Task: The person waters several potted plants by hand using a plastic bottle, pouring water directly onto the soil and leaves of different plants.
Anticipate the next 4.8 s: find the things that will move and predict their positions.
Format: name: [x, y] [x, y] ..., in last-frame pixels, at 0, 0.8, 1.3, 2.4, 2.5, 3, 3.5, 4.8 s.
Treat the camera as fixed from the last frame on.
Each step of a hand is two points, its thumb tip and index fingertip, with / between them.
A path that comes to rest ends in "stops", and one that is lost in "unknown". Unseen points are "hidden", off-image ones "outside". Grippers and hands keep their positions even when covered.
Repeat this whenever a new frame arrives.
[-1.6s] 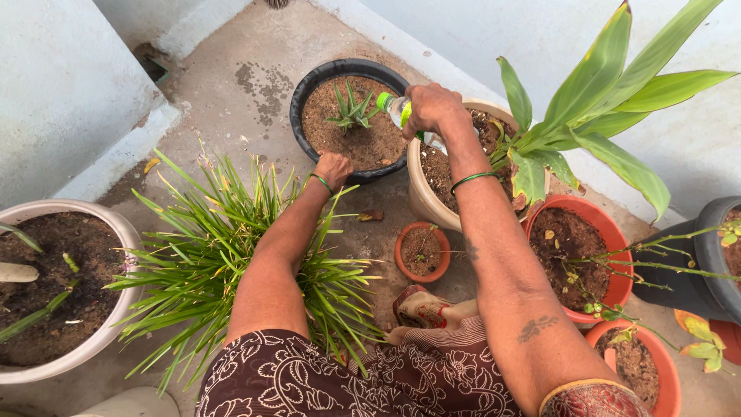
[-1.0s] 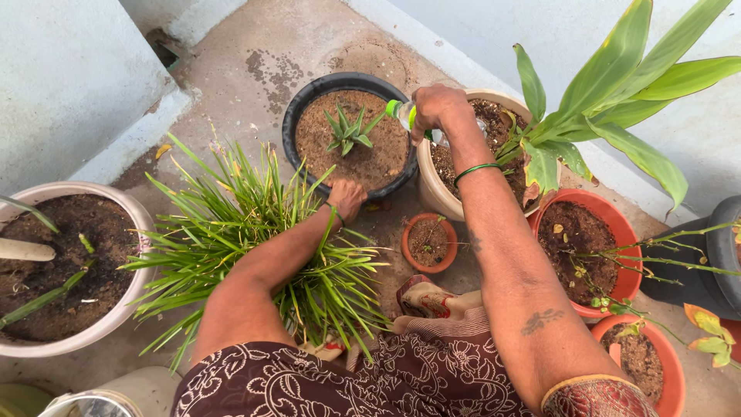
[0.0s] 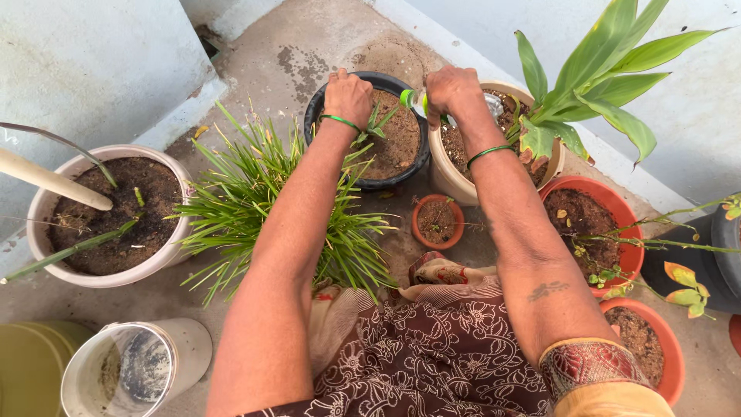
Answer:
clear plastic bottle with green cap: [449, 107] [440, 89] [435, 87] [443, 85] [444, 85] [443, 80] [411, 79] [457, 87]
left hand: [363, 98]/[357, 96] [367, 86]/[368, 74] [368, 77]/[365, 81] [367, 80]/[376, 58] [368, 78]/[375, 58] [360, 79]/[364, 64] [345, 84]/[336, 71] [343, 71]/[335, 55]
right hand: [434, 131]/[438, 108] [422, 116]/[416, 78] [419, 113]/[412, 71] [428, 105]/[419, 68] [431, 105]/[420, 69] [431, 100]/[417, 63] [401, 93]/[392, 64] [439, 105]/[435, 73]

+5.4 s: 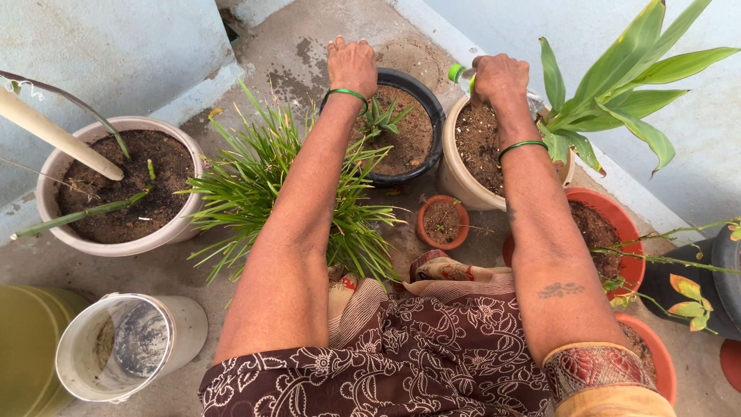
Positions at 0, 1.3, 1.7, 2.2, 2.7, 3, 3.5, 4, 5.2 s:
clear plastic bottle with green cap: [494, 90] [420, 84] [442, 84] [457, 89] [463, 91] [464, 95] [462, 94] [442, 92] [451, 105]
left hand: [367, 56]/[359, 43] [358, 67]/[350, 59] [364, 65]/[356, 58] [368, 64]/[363, 57] [373, 67]/[370, 61] [379, 68]/[375, 63] [376, 75]/[371, 67] [378, 76]/[373, 70] [386, 99]/[384, 70]
right hand: [470, 109]/[474, 73] [403, 80]/[403, 76] [431, 83]/[422, 70] [449, 92]/[442, 81] [449, 106]/[448, 86] [453, 106]/[450, 90] [450, 102]/[449, 89] [429, 95]/[421, 83] [440, 119]/[433, 100]

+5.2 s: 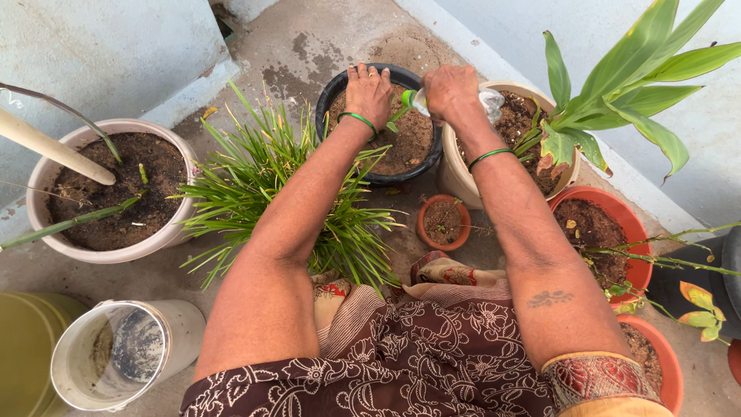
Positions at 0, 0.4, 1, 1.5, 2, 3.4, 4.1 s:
clear plastic bottle with green cap: [452, 103] [467, 97] [470, 91] [457, 92] [469, 89] [464, 83] [427, 90]
left hand: [384, 98]/[382, 68] [382, 101]/[383, 73] [383, 97]/[378, 73] [381, 96]/[373, 76] [382, 95]/[373, 77] [380, 85]/[371, 79] [359, 78]/[350, 69]
right hand: [440, 118]/[432, 99] [451, 116]/[444, 86] [452, 111]/[451, 84] [447, 105]/[436, 86] [457, 99]/[446, 76] [450, 83]/[452, 78] [408, 88]/[411, 86]

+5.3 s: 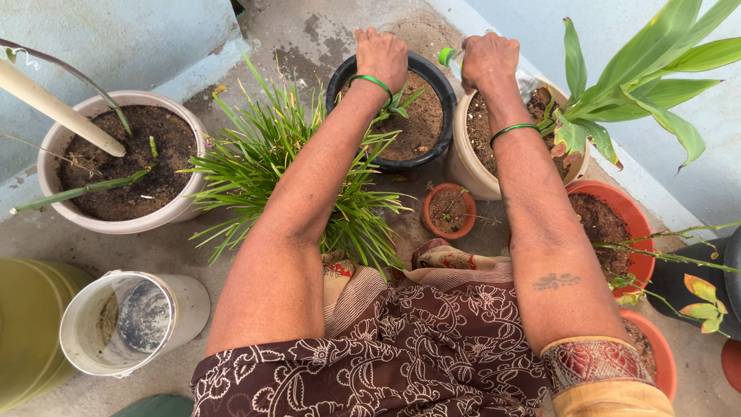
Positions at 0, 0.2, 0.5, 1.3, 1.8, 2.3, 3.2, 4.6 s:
clear plastic bottle with green cap: [487, 72] [465, 75] [444, 63] [377, 49] [360, 59] [361, 56] [364, 57] [356, 58]
left hand: [394, 62]/[388, 58] [408, 62]/[402, 64] [447, 86]/[431, 38] [382, 72]/[379, 29] [374, 59]/[367, 44] [381, 61]/[372, 37] [381, 62]/[372, 38] [372, 62]/[367, 39]
right hand: [466, 91]/[468, 59] [450, 87]/[460, 49] [432, 51]/[441, 39] [458, 6]/[449, 19] [446, 22]/[437, 33] [424, 27]/[421, 39] [433, 19]/[426, 33] [423, 19]/[422, 32]

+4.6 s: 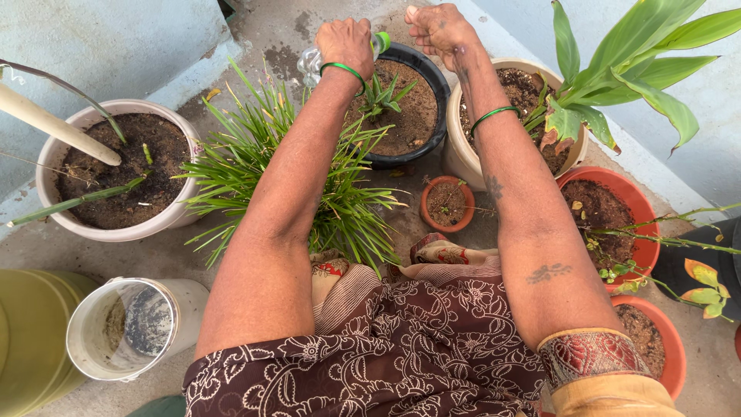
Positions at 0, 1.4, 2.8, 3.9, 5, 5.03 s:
clear plastic bottle with green cap: [344, 56] [348, 54] [391, 58] [370, 51] [353, 50] [353, 50]
left hand: [360, 58]/[354, 36] [363, 56]/[358, 36] [406, 53]/[403, 46] [386, 50]/[378, 34] [366, 52]/[361, 29] [366, 51]/[361, 29]
right hand: [408, 12]/[409, 25] [414, 11]/[411, 25] [459, 0]/[452, 11] [457, 4]/[457, 17] [452, 10]/[452, 15] [452, 10]/[452, 15]

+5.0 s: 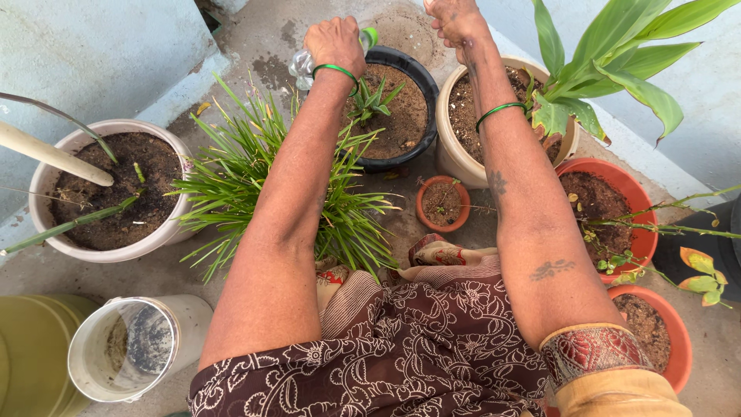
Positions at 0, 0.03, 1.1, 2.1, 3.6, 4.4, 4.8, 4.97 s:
clear plastic bottle with green cap: [333, 56] [334, 56] [364, 54] [337, 56] [338, 63] [339, 68] stops
left hand: [347, 56]/[340, 34] [347, 56]/[340, 34] [375, 50]/[372, 36] [352, 55]/[342, 48] [358, 65]/[349, 52] [360, 64]/[349, 57] stops

